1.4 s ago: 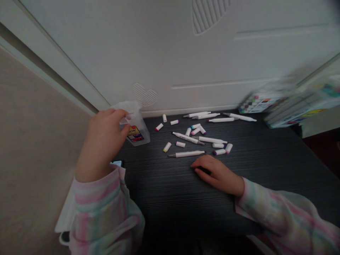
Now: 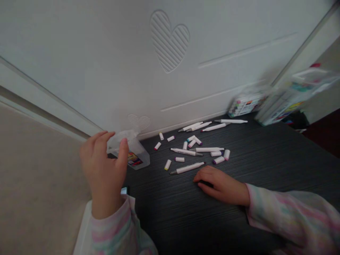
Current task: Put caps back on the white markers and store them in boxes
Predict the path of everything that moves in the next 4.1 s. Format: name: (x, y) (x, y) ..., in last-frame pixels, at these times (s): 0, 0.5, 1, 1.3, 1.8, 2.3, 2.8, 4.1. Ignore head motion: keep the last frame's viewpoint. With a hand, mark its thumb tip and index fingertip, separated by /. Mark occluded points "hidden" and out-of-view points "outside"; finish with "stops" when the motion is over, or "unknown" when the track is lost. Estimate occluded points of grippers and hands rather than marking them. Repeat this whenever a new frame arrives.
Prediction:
clear plastic marker box: (132, 150) (123, 146) (136, 150) (134, 148) (126, 136) (130, 141) (129, 140) (133, 144)
left hand: (127, 141)/(116, 133) (163, 147)/(161, 139) (137, 144)/(133, 148) (134, 144)/(130, 150) (134, 142)/(130, 146) (140, 142)/(134, 150) (140, 142)/(135, 152) (145, 144)/(136, 145)

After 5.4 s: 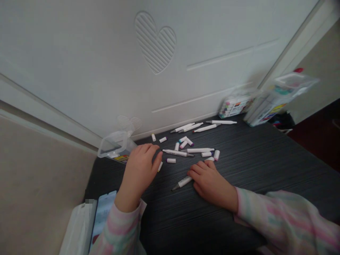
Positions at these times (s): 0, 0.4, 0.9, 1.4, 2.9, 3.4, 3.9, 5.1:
white dual-tip marker: (188, 180) (185, 176) (192, 168) hidden (183, 168) stops
white dual-tip marker: (223, 122) (223, 122) (223, 122) (223, 122) (220, 122) (222, 118) (252, 107) (270, 96)
left hand: (161, 154)/(160, 149) (163, 155)/(163, 151) (193, 172)/(194, 163) (193, 178)/(197, 165) (188, 175)/(196, 167) (185, 172)/(195, 167) (185, 172)/(194, 166) (188, 174)/(195, 166)
right hand: (194, 181)/(189, 179) (192, 178)/(187, 174) (202, 153)/(198, 150) (221, 131)/(217, 130) (225, 123)/(220, 121) (222, 125)/(211, 116) (260, 107)/(246, 94) (284, 93)/(255, 79)

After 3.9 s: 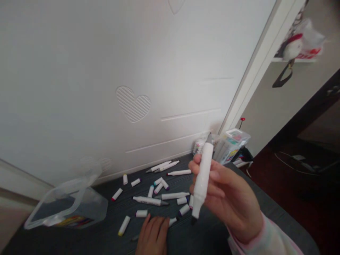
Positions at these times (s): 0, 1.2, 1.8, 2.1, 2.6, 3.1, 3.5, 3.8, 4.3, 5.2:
white dual-tip marker: (202, 178) (212, 167) (199, 169) (186, 180) (182, 187) (178, 192) stops
white dual-tip marker: (168, 166) (168, 166) (168, 166) (168, 166) (168, 166) (168, 166) (169, 169) (172, 171) (154, 190) (180, 219)
left hand: (158, 234)/(169, 222) (161, 238)/(170, 223) (160, 233)/(167, 220) (161, 234)/(167, 221) (163, 234)/(168, 221) (165, 237)/(169, 223) stops
right hand: (208, 177)/(197, 164) (226, 158)/(204, 150) (203, 163)/(198, 160) (185, 182)/(181, 179) (187, 187)/(181, 186) (168, 173)/(167, 169) (167, 175)/(168, 169) (167, 174)/(169, 170) (155, 196)/(148, 189) (179, 216)/(172, 204)

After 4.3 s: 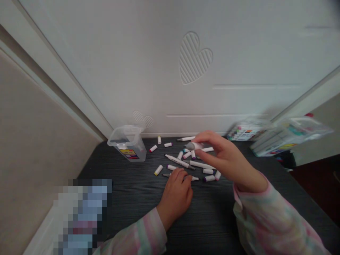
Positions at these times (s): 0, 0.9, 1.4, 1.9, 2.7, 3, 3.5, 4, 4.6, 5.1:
white dual-tip marker: (195, 147) (216, 175) (218, 162) (205, 144) stops
white dual-tip marker: (189, 139) (189, 139) (189, 139) (189, 139) (194, 129) (211, 163) (218, 173) (222, 176) (224, 170) (246, 162)
left hand: (188, 186)/(193, 180) (190, 186)/(194, 180) (190, 185)/(193, 178) (189, 185)/(194, 179) (192, 190)/(197, 187) stops
right hand: (197, 151)/(192, 143) (218, 172)/(212, 161) (216, 164)/(216, 158) (200, 146)/(200, 143) (190, 134)/(188, 131) (215, 154)/(214, 154) (219, 164)/(215, 164) (224, 166)/(217, 163) (228, 163)/(222, 160) (250, 159)/(246, 156)

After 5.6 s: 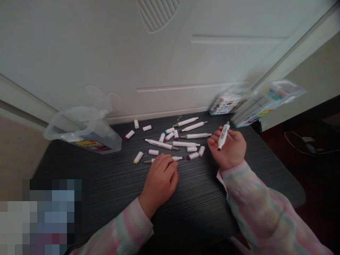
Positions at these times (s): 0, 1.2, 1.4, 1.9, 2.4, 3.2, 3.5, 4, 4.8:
white dual-tip marker: (223, 136) (221, 137) (221, 136) (221, 137) (220, 137) (200, 152) (200, 153) (198, 155) (195, 158)
white marker cap with yellow end: (138, 158) (138, 158) (139, 158) (140, 157) (138, 152) (173, 176) stops
left hand: (175, 169)/(179, 165) (168, 166)/(173, 163) (144, 154)/(147, 148) (139, 152)/(136, 155) (141, 152)/(139, 152) (176, 181)/(173, 175) stops
right hand: (227, 131)/(223, 129) (224, 132)/(221, 130) (224, 132)/(221, 130) (224, 132)/(221, 130) (222, 132)/(220, 131) (205, 149)/(201, 146) (206, 152)/(202, 147) (203, 154)/(200, 148) (200, 158)/(197, 153)

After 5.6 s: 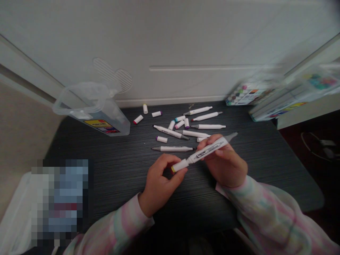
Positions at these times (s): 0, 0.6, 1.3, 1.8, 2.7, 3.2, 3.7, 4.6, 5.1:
white dual-tip marker: (210, 149) (210, 157) (208, 157) (208, 158) (197, 174) (195, 175) (199, 174) (200, 160) (175, 145)
white marker cap with yellow end: (180, 166) (181, 171) (182, 173) (182, 172) (174, 186) (175, 186) (178, 185) (181, 174) (166, 162)
left hand: (183, 169)/(180, 165) (185, 175)/(184, 169) (187, 177)/(184, 170) (188, 175)/(185, 169) (184, 188)/(187, 173) (174, 193)/(186, 167) (183, 189)/(194, 167) (190, 174)/(192, 167) (171, 155)/(171, 150)
right hand: (216, 151)/(212, 145) (217, 159)/(216, 153) (218, 159)/(214, 153) (212, 156)/(209, 156) (192, 163)/(187, 176) (191, 165)/(189, 178) (192, 165)/(192, 182) (187, 159)/(187, 167) (187, 163)/(187, 167)

